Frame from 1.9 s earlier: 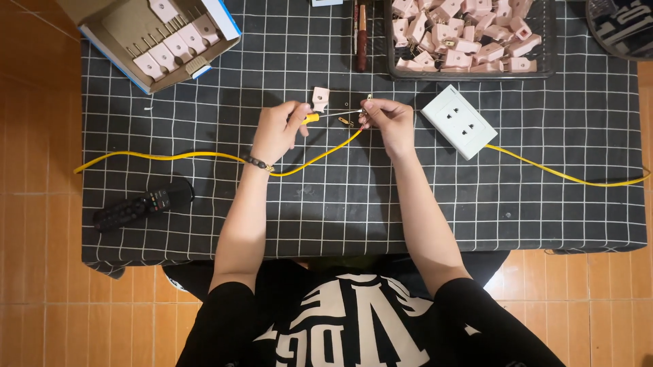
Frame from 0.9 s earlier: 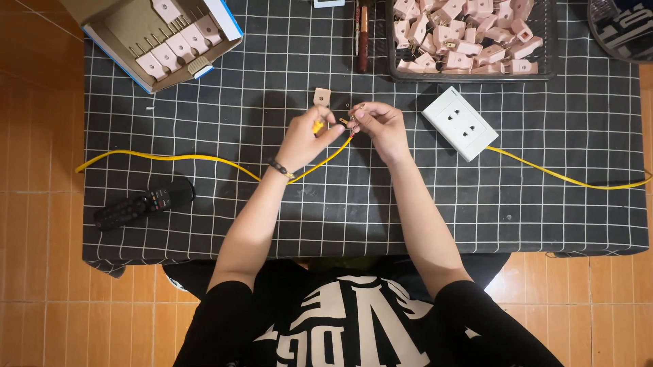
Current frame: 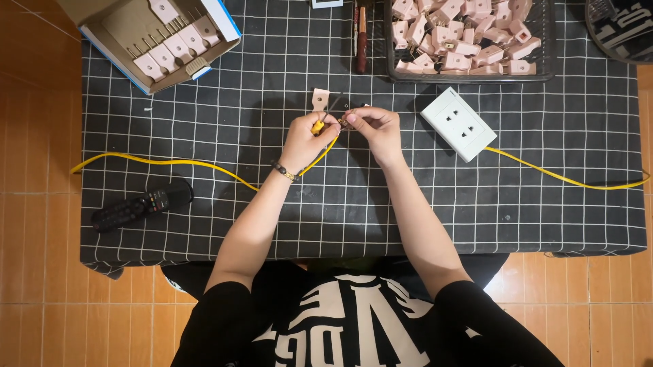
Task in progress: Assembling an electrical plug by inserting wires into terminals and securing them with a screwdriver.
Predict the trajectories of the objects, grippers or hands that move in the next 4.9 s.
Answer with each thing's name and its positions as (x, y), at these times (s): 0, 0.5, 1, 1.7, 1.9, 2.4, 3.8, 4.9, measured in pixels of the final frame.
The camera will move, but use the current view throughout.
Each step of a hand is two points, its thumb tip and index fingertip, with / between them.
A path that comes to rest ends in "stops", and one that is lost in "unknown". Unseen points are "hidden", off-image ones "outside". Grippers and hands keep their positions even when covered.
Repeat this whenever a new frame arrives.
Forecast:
yellow-handled screwdriver: (320, 123) (322, 125) (327, 128) (324, 128) (322, 125) (320, 123) (249, 100) (246, 99)
pink plug body with terminals: (347, 120) (346, 124) (348, 122) (348, 119) (347, 119) (348, 121) (366, 112) (366, 113)
left hand: (339, 129)/(339, 125) (334, 128)/(335, 128) (338, 131)/(337, 133) (339, 130)/(340, 125) (337, 126)/(337, 125) (334, 124)/(334, 124) (257, 95)/(255, 94) (329, 117)/(334, 113)
right hand: (348, 115)/(348, 114) (344, 120)/(344, 120) (349, 112)/(349, 111) (348, 112)/(349, 110) (352, 111)/(351, 108) (352, 111)/(350, 110) (379, 95)/(372, 94) (364, 110)/(367, 102)

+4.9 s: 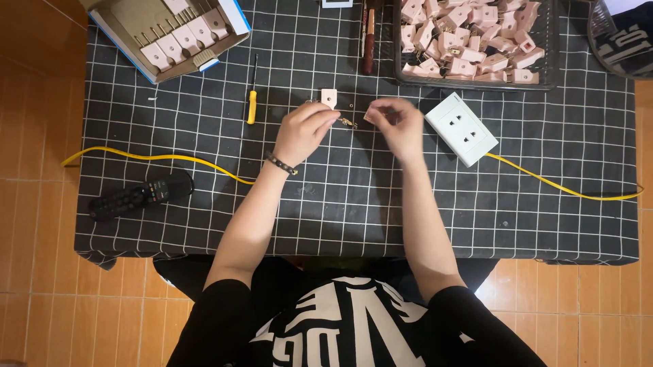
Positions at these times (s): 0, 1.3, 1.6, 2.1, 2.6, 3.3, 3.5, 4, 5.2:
yellow-handled screwdriver: (253, 95) (253, 95) (253, 95) (298, 90) (331, 116) stops
pink plug body with terminals: (370, 115) (350, 129) (357, 120) (374, 108) (375, 109) (374, 106) stops
left hand: (335, 117)/(339, 113) (335, 119)/(340, 122) (308, 97)/(310, 90) (280, 88)/(285, 81) (328, 121)/(333, 112) (327, 117)/(329, 113) (332, 118)/(333, 112) (330, 115)/(331, 101) (326, 112)/(327, 95)
right hand: (369, 112)/(373, 104) (343, 132)/(339, 118) (354, 118)/(351, 108) (373, 104)/(372, 93) (371, 107)/(374, 93) stops

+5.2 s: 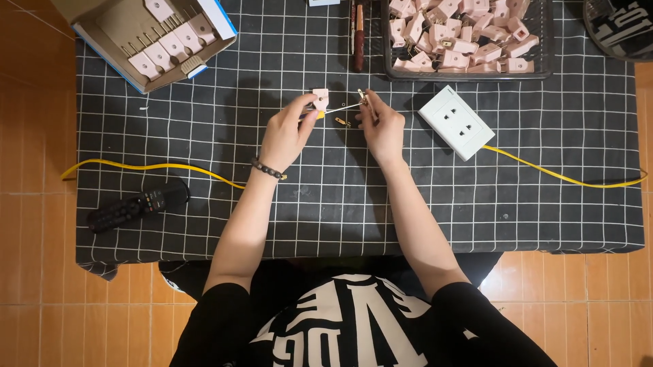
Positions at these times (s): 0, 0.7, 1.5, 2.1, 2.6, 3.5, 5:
yellow-handled screwdriver: (321, 114) (321, 115) (305, 108) (331, 136) (318, 124) (317, 129) (321, 117)
pink plug body with terminals: (364, 101) (364, 100) (377, 99) (374, 101) (365, 106) (344, 123) (364, 104)
brass plug pin: (342, 121) (342, 121) (342, 121) (342, 131) (337, 122) (337, 120) (357, 100)
left hand: (316, 113)/(315, 95) (324, 118)/(318, 94) (315, 109)/(312, 101) (333, 135)/(337, 128) (331, 123)/(331, 117) (327, 124)/(330, 122) (324, 122)/(321, 114)
right hand: (363, 107)/(366, 89) (363, 107)/(366, 89) (376, 96)/(379, 86) (374, 96)/(375, 89) (358, 110)/(360, 94) (340, 132)/(336, 113) (362, 107)/(364, 93)

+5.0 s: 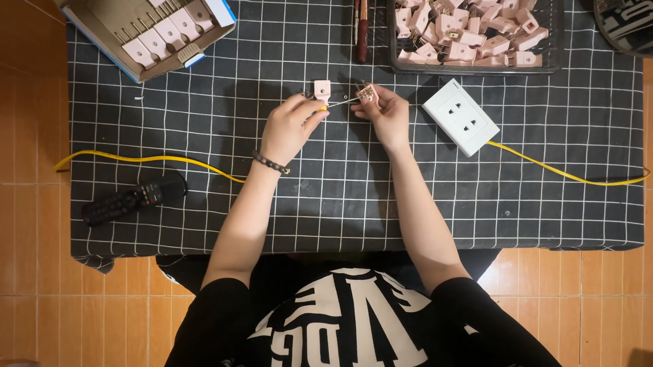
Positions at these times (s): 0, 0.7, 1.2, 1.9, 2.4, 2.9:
left hand: (326, 113)/(323, 105) (329, 111)/(320, 99) (331, 112)/(330, 94) (329, 111)/(333, 88) (322, 106)/(320, 73) (324, 108)/(314, 71)

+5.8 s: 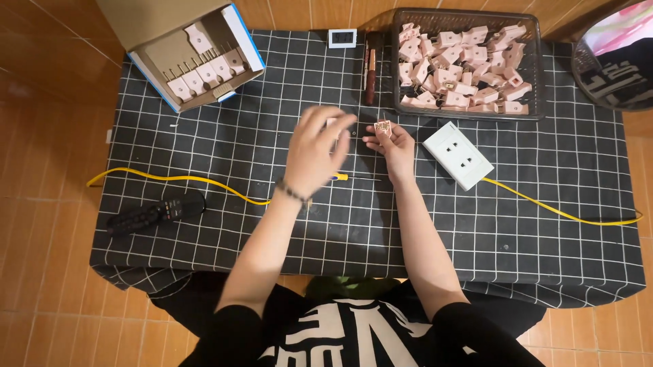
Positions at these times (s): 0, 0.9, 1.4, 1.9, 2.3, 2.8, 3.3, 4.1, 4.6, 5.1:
pink plug body with terminals: (383, 129) (375, 133) (369, 133) (364, 134) (359, 138) (356, 140) (356, 137) (344, 144) (339, 150) (374, 130)
pink plug cover: (332, 123) (335, 132) (348, 134) (353, 136) (355, 138) (353, 139) (356, 135) (344, 142) (339, 149) (374, 130)
left hand: (345, 137)/(359, 120) (334, 145)/(338, 129) (348, 148)/(349, 131) (351, 150)/(353, 135) (352, 151)/(357, 133) (353, 152)/(356, 135) (352, 149)/(353, 132) (345, 140)/(348, 134) (345, 139)/(348, 138) (341, 154)/(344, 148)
right hand: (379, 130)/(379, 121) (387, 130)/(372, 121) (381, 131)/(367, 120) (372, 135)/(360, 118) (366, 139)/(354, 124) (366, 139)/(353, 127) (354, 141)/(349, 131) (342, 149)/(335, 149) (337, 154)/(331, 155) (372, 132)/(368, 133)

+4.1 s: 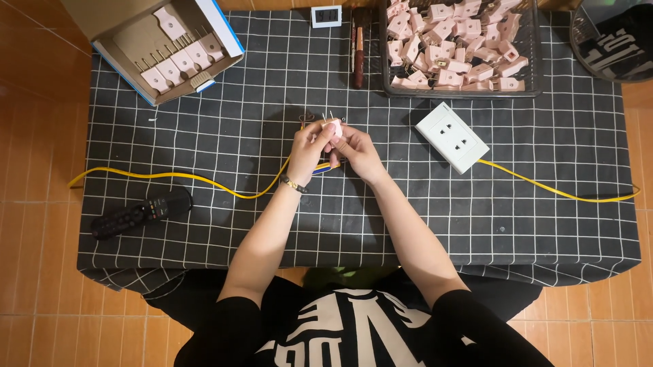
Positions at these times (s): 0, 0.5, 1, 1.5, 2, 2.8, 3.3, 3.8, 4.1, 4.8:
pink plug body with terminals: (334, 129) (328, 137) (365, 113) (366, 112) (373, 108) (365, 113) (354, 117) (338, 126) (340, 124) (348, 121)
pink plug cover: (334, 127) (328, 136) (365, 112) (366, 111) (373, 107) (365, 112) (354, 116) (338, 125) (340, 123) (348, 120)
left hand: (335, 125)/(338, 119) (333, 125)/(338, 123) (331, 141)/(334, 134) (349, 152)/(354, 142) (330, 137)/(337, 130) (334, 137)/(339, 128) (334, 133)/(334, 131) (325, 125)/(316, 115) (327, 126)/(318, 115) (334, 139)/(327, 133)
right hand: (331, 135)/(324, 136) (326, 141)/(321, 142) (363, 115)/(359, 116) (361, 116)/(362, 112) (368, 112)/(369, 112) (361, 115)/(362, 116) (351, 120)/(353, 119) (336, 133)/(337, 121) (338, 131)/(338, 118) (343, 127)/(346, 121)

